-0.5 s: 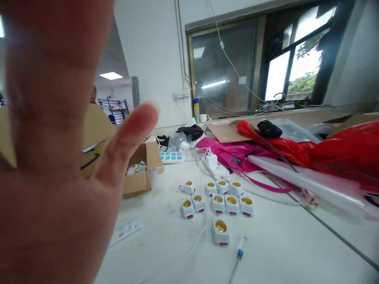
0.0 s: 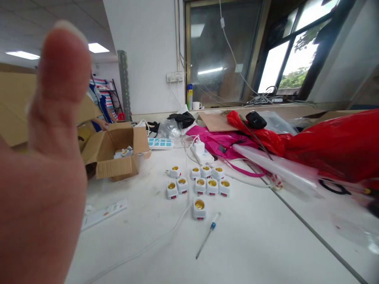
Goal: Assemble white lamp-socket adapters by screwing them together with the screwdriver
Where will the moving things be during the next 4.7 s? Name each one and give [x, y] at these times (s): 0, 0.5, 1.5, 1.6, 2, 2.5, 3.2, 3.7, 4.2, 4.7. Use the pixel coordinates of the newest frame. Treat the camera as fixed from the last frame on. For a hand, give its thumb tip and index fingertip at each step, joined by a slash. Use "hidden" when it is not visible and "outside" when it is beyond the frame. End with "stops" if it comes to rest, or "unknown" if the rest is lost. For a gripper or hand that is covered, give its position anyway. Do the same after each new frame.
black and yellow screwdriver: hidden hidden [210, 179] [209, 178] [206, 174] [201, 177] [207, 179] [206, 179] [206, 178] [195, 180]
white lamp-socket adapter: [200, 208] [200, 208] [203, 202] [203, 202] [200, 196] [200, 193] [200, 193] [201, 194] [200, 195] [201, 198]

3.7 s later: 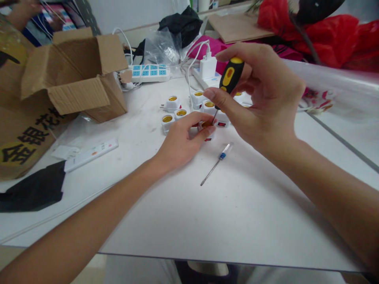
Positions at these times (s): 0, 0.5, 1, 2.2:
black and yellow screwdriver: [227, 85] [229, 82] [206, 90] [232, 83]
right hand: [205, 96]/[211, 68] [209, 93]/[223, 55] [204, 101]/[196, 62] [217, 91]/[231, 64]

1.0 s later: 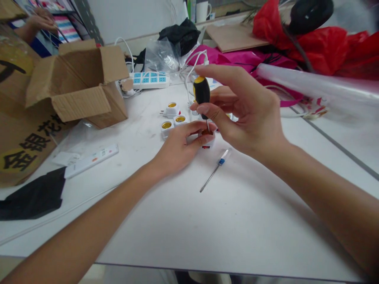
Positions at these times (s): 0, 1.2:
black and yellow screwdriver: [203, 100] [227, 96]
right hand: [201, 110]/[193, 76] [213, 102]/[225, 79]

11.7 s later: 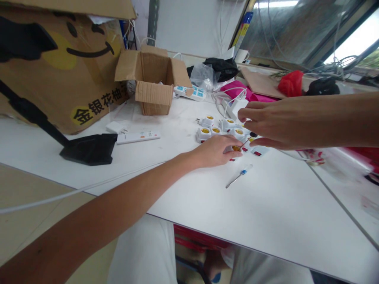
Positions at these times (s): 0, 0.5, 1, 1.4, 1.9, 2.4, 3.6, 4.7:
black and yellow screwdriver: hidden hidden [254, 132] [253, 124] [277, 129] [281, 127] [282, 130] [279, 130]
white lamp-socket adapter: [235, 152] [235, 152] [234, 151] [233, 151] [238, 152] [239, 153] [241, 155] [242, 158]
left hand: [242, 153]/[245, 150] [242, 153]/[244, 152] [241, 154]/[243, 152] [245, 155]/[238, 159] [244, 155]/[243, 157] [248, 157]/[246, 158] [252, 162]/[247, 158] [248, 162]/[250, 157]

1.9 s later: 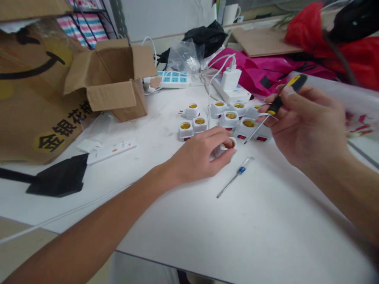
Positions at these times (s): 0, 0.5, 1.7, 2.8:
black and yellow screwdriver: [277, 103] [279, 100] [275, 110] [270, 109]
white lamp-socket adapter: [226, 148] [227, 150] [230, 152] [232, 155]
left hand: [234, 150]/[234, 153] [239, 154]/[237, 155] [247, 159]/[239, 155] [241, 160]/[243, 152]
right hand: [276, 90]/[288, 93] [270, 94]/[291, 91] [255, 123]/[285, 100] [258, 127]/[294, 57]

